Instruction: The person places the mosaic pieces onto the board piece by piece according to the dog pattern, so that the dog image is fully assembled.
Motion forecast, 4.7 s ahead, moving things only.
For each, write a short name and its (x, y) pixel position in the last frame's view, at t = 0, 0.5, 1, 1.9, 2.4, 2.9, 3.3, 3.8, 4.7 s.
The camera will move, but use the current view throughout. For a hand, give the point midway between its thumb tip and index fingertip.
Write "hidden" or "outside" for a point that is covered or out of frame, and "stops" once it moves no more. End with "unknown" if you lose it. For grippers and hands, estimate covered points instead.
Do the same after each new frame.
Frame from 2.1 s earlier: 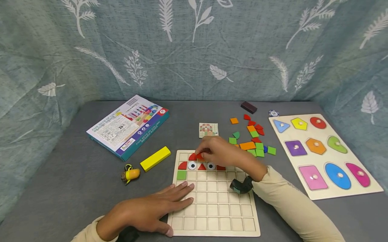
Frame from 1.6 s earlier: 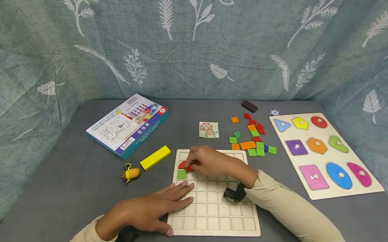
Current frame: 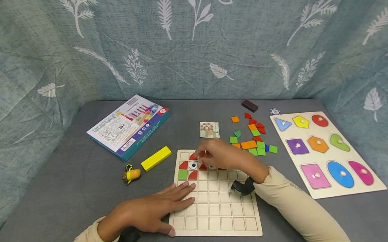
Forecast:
red quarter-circle mosaic piece: (258, 139) (258, 139) (257, 139) (256, 139) (255, 138) (254, 139) (257, 135) (251, 139) (233, 156)
right hand: (191, 159) (213, 146) (231, 140) (250, 137) (243, 137) (243, 138) (243, 136) (236, 139) (222, 154)

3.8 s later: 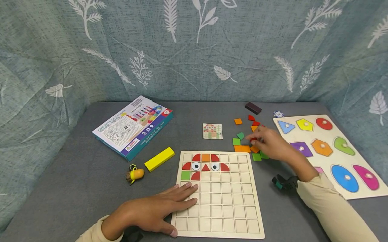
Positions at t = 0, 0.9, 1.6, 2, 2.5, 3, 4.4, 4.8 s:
red quarter-circle mosaic piece: (254, 141) (236, 157) (217, 176) stops
right hand: (239, 140) (225, 155) (206, 173) (204, 174) (205, 173) (211, 163) (249, 139) (251, 144)

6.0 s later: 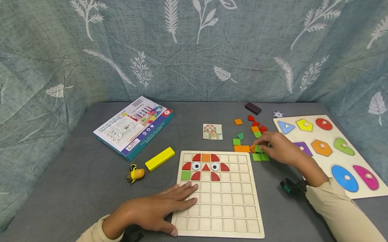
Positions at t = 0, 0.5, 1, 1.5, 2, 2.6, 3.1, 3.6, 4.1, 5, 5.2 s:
green square mosaic piece: (258, 149) (241, 156) (230, 167) (226, 175) stops
right hand: (246, 146) (230, 152) (219, 162) (215, 172) (215, 172) (219, 160) (235, 143) (252, 132) stops

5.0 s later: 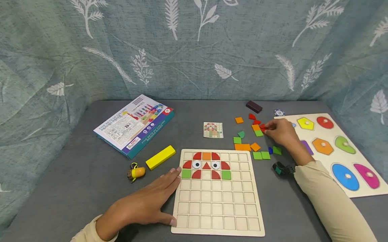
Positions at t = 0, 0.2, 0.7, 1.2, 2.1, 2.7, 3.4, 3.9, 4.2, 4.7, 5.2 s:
red quarter-circle mosaic piece: (264, 131) (265, 131) (265, 131) (265, 127) (224, 141) (209, 157) (192, 172) (188, 180) (187, 184) stops
right hand: (255, 130) (255, 130) (256, 131) (255, 127) (216, 140) (200, 155) (185, 168) (181, 176) stops

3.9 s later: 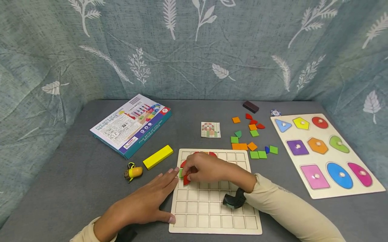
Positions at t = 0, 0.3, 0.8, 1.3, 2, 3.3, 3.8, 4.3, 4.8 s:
right hand: (179, 176) (177, 179) (174, 178) (177, 178) (175, 177) (216, 138) (236, 126) (249, 124) (249, 125)

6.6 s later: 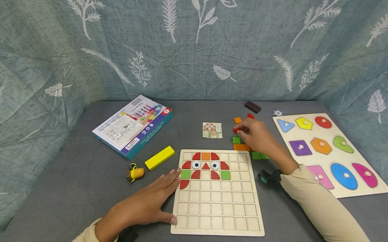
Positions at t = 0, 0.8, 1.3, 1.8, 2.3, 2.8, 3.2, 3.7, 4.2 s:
red quarter-circle mosaic piece: (236, 131) (206, 151) (194, 166) (193, 182) stops
right hand: (227, 131) (198, 149) (188, 166) (188, 181) (187, 180) (186, 184) (186, 183) (185, 182) (201, 165)

